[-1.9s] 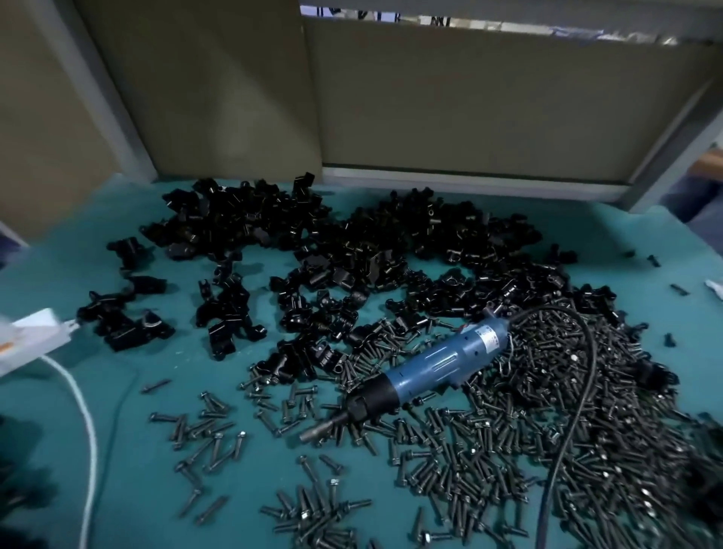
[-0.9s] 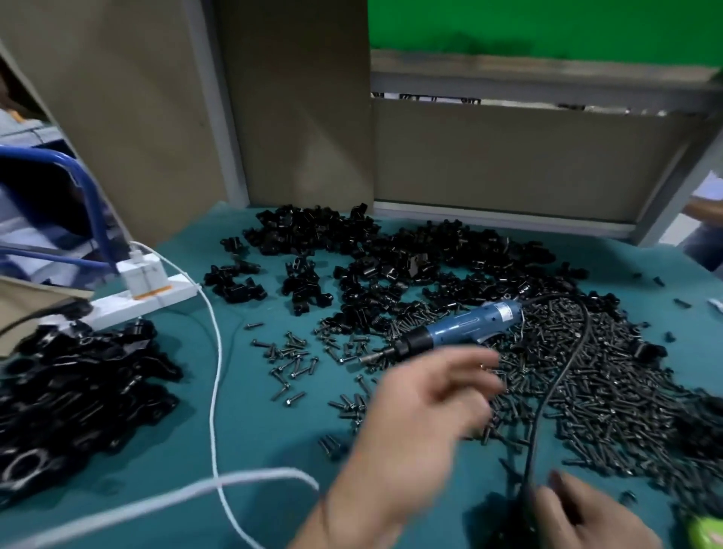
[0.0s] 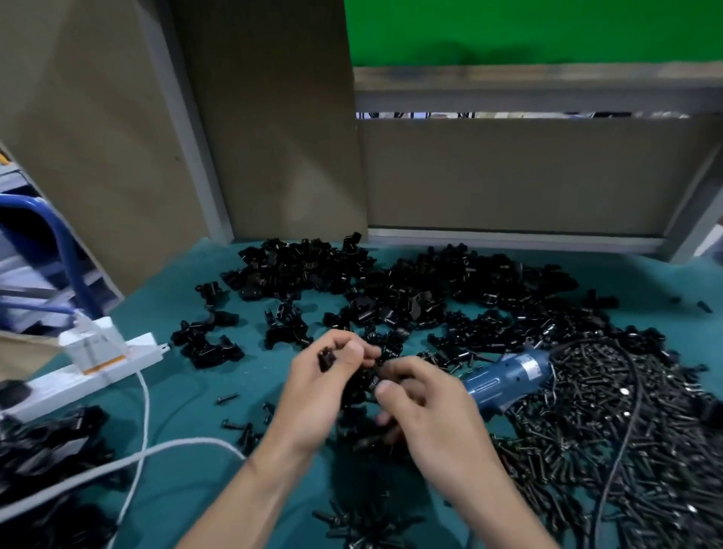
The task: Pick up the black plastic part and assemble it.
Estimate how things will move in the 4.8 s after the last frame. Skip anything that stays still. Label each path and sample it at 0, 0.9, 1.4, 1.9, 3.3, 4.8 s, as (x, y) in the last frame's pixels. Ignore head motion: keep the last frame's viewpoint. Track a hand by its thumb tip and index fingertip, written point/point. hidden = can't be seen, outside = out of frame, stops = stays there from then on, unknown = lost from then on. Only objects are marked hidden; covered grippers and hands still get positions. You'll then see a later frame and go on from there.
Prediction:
black plastic bracket body: (374, 388) (378, 390) (375, 372) (368, 377) (349, 401) (344, 375)
black plastic clamp cap: (334, 360) (365, 374) (364, 364) (369, 366) (366, 388) (362, 357)
left hand: (360, 339)/(374, 355) (379, 392)/(362, 335) (374, 371)/(379, 347) (354, 367)/(366, 340) (356, 425)/(350, 422) (366, 360)/(375, 370)
right hand: (381, 380)/(373, 381) (378, 368)/(362, 366) (369, 382)/(376, 393) (357, 389)/(374, 388) (363, 409)/(359, 375) (358, 373)/(357, 369)

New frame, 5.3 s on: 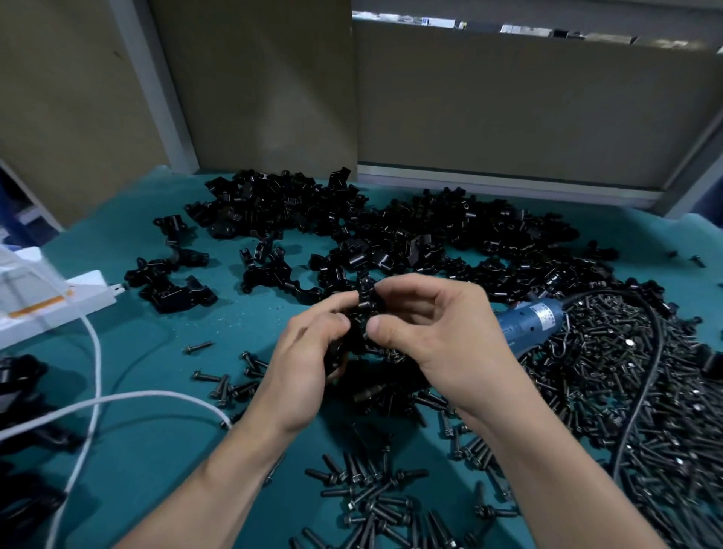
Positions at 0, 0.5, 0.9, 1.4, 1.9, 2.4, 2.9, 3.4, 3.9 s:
black plastic bracket body: (349, 340) (353, 341) (378, 325) (334, 311) (353, 326) (361, 329) (351, 324) stops
black plastic clamp cap: (364, 311) (363, 314) (378, 306) (341, 298) (358, 316) (368, 319) (362, 314) (369, 317) (371, 316)
left hand: (335, 317)/(370, 288) (342, 297)/(369, 288) (367, 305)/(387, 292) (330, 296)/(337, 286) (350, 306)/(355, 293) (365, 319)/(360, 293) (366, 323)/(360, 294) (380, 334)/(372, 301) (377, 336)/(364, 294)
right hand: (361, 331)/(370, 294) (357, 340)/(372, 305) (366, 328)/(364, 282) (416, 388)/(398, 353) (398, 347)/(393, 334) (408, 348)/(396, 338) (385, 320)/(400, 326) (380, 325)/(391, 316) (389, 321)/(387, 316)

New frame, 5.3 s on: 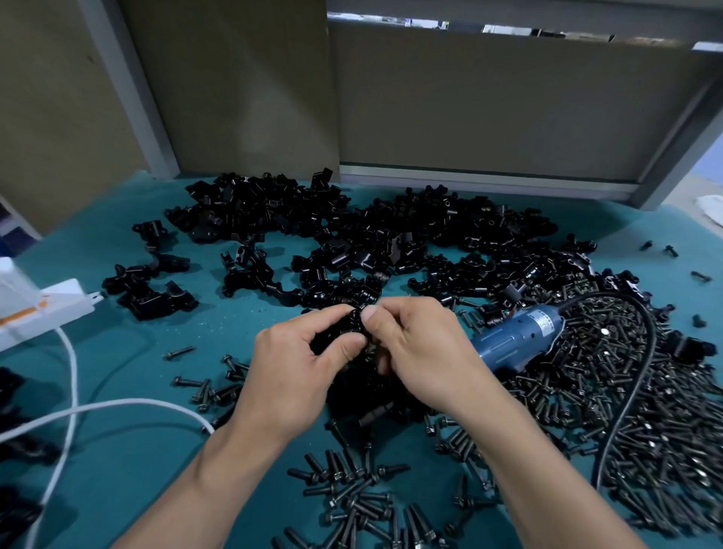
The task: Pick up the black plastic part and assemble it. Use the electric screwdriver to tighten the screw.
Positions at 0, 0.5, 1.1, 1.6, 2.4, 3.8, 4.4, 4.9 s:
blue electric screwdriver: (493, 349) (493, 349) (493, 349) (493, 349) (476, 361) (492, 328) (498, 327) (499, 322)
black plastic bracket body: (334, 334) (337, 337) (342, 338) (327, 329) (303, 381) (326, 402) (323, 399) (318, 398)
black plastic clamp cap: (350, 321) (353, 326) (358, 325) (342, 318) (321, 363) (344, 383) (345, 382) (338, 377)
dark metal screw: (361, 316) (365, 319) (371, 317) (358, 317) hidden (360, 378) (362, 379) (353, 379)
left hand: (359, 340)/(351, 300) (362, 341)/(352, 306) (365, 340)/(355, 308) (352, 323)/(334, 292) (332, 370)/(312, 330) (356, 408)/(343, 355) (361, 401)/(343, 350) (350, 391)/(333, 350)
right hand: (366, 302)/(376, 345) (367, 309)/(374, 349) (373, 304)/(372, 339) (431, 292)/(429, 320) (455, 341)/(476, 341) (470, 288)/(483, 295) (469, 291)/(487, 286) (467, 287)/(488, 278)

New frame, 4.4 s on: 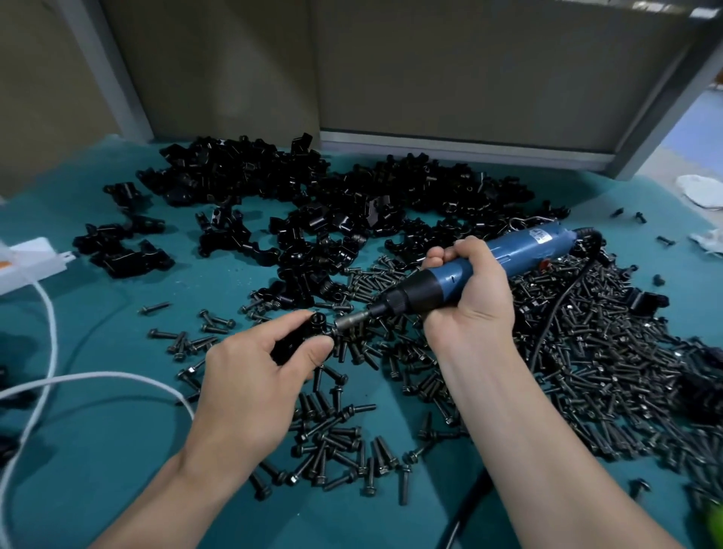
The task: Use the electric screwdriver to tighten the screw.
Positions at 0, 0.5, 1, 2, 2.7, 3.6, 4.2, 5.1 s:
blue electric screwdriver: (463, 275) (463, 269) (453, 280) (446, 281) (463, 256) (414, 275) (425, 288) (425, 288)
black plastic bracket body: (294, 343) (290, 344) (288, 348) (287, 354) (292, 343) (269, 335) (295, 344) (306, 354)
black plastic clamp cap: (315, 327) (309, 325) (308, 330) (304, 337) (308, 331) (284, 320) (308, 328) (320, 338)
dark metal screw: (332, 325) (324, 327) (324, 334) (318, 340) (325, 331) hidden hidden hidden
dark metal screw: hidden hidden hidden hidden hidden hidden (371, 330) (346, 343)
left hand: (329, 341)/(315, 301) (320, 335)/(306, 301) (321, 345)/(302, 301) (328, 367)/(312, 315) (336, 366)/(327, 328) (312, 345)/(300, 313) (328, 354)/(327, 321) (345, 372)/(344, 335)
right hand: (439, 245)/(457, 242) (436, 240)/(458, 232) (429, 246)/(446, 251) (418, 249)/(439, 254) (445, 215)/(454, 209) (438, 268)/(427, 247) (375, 336)/(374, 333) (346, 347)/(355, 364)

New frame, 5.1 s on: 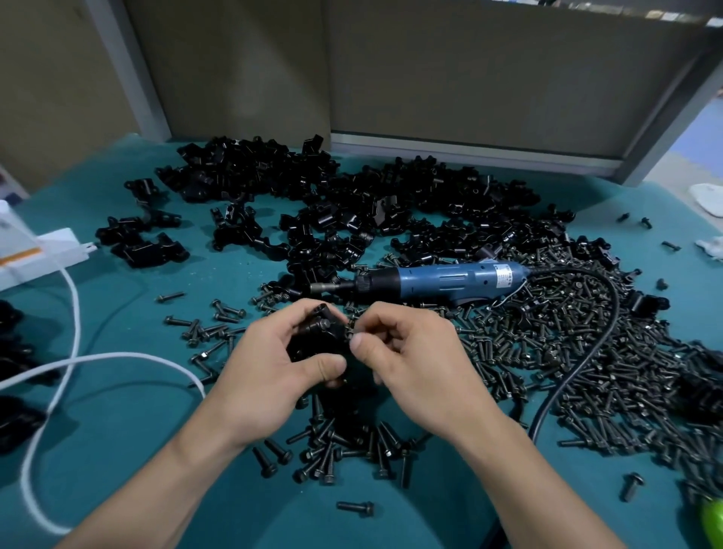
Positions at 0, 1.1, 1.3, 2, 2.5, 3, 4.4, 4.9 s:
blue electric screwdriver: (429, 283) (429, 283) (429, 283) (429, 283) (429, 283) (415, 276) (475, 281) (459, 283)
black plastic bracket body: (313, 341) (320, 340) (319, 339) (319, 339) (288, 322) (294, 325) (302, 329) (297, 335)
black plastic clamp cap: (327, 326) (334, 325) (332, 324) (333, 324) (299, 307) (307, 313) (315, 316) (309, 320)
dark metal screw: (351, 332) (358, 327) (357, 327) (356, 321) (318, 314) hidden (340, 322) (329, 331)
left hand: (349, 360)/(350, 324) (354, 357)/(357, 317) (355, 356)/(356, 317) (354, 354)/(358, 316) (320, 326)/(315, 299) (322, 333)/(316, 306) (334, 339)/(333, 309) (327, 347)/(327, 321)
right hand: (351, 336)/(359, 352) (361, 329)/(364, 349) (360, 324)/(363, 342) (359, 322)/(373, 360) (454, 286)/(454, 309) (425, 269)/(415, 289) (471, 249)/(485, 253) (454, 251)/(470, 253)

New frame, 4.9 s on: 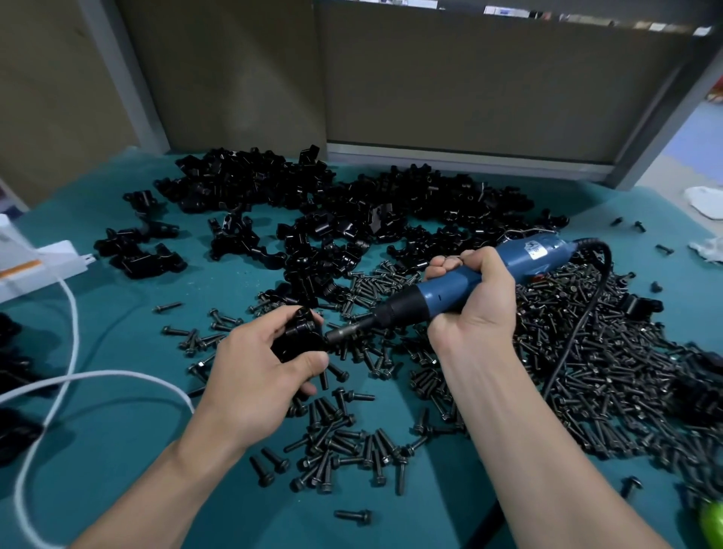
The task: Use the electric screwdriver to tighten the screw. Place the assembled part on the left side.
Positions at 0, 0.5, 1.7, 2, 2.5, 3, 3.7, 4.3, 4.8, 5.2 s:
blue electric screwdriver: (454, 289) (453, 288) (468, 278) (452, 276) (421, 275) (417, 285) stops
black plastic bracket body: (294, 343) (293, 343) (293, 339) (288, 347) (279, 326) (283, 348) outside hidden hidden hidden
black plastic clamp cap: (305, 328) (305, 327) (304, 327) (302, 333) (287, 312) (299, 326) outside hidden hidden hidden
left hand: (324, 355)/(323, 329) (326, 356)/(324, 326) (318, 354)/(323, 333) (291, 305)/(312, 324) (281, 305)/(300, 304) (292, 372)/(327, 286) outside outside (273, 272)/(232, 234) (264, 262)/(262, 239)
right hand: (448, 257)/(464, 259) (446, 257)/(463, 257) (468, 249)/(470, 232) (461, 247)/(459, 239) (442, 270)/(446, 267) (288, 332)/(275, 296) outside (18, 311)/outside (292, 259)/(311, 224) (302, 249)/(279, 239)

